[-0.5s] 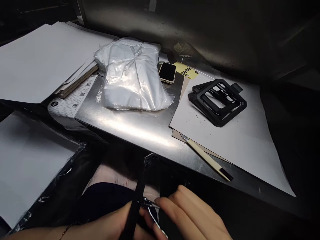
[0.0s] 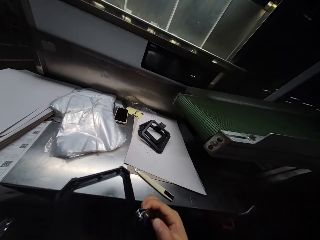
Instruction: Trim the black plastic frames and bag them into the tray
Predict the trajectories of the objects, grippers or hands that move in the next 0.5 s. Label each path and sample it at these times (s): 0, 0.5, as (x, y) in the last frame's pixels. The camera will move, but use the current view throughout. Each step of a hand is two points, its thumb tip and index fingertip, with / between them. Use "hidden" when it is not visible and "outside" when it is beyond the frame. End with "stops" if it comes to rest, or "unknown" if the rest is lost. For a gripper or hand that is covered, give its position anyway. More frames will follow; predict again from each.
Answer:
black plastic frame: outside (93, 227)
metal nail clipper: (143, 215) (131, 239)
right hand: (154, 229)/(143, 215) (143, 235)/(130, 230)

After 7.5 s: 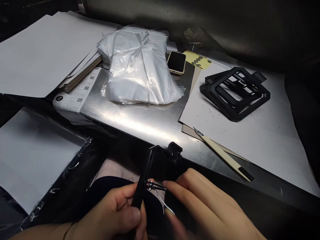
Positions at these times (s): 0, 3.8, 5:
black plastic frame: (158, 190) (164, 193) hidden
metal nail clipper: (157, 189) (200, 175) (200, 132)
left hand: (149, 204)/(163, 195) (137, 195)/(156, 183) unknown
right hand: (170, 204)/(164, 187) (217, 172)/(205, 158) unknown

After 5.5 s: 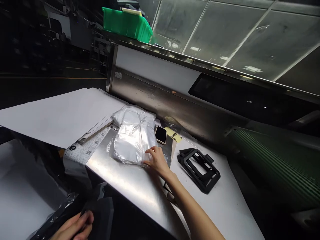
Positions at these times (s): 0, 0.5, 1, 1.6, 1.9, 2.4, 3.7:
clear plastic bag: hidden (154, 166) (146, 221) (142, 220) (140, 226) (127, 235) outside
right hand: (145, 153)/(146, 149) (161, 167)/(158, 171) outside outside outside outside outside

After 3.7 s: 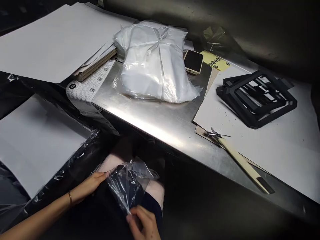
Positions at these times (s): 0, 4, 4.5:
black plastic frame: (261, 97) (156, 165) (198, 197)
left hand: (112, 172)/(109, 185) (122, 165)/(128, 136) unknown

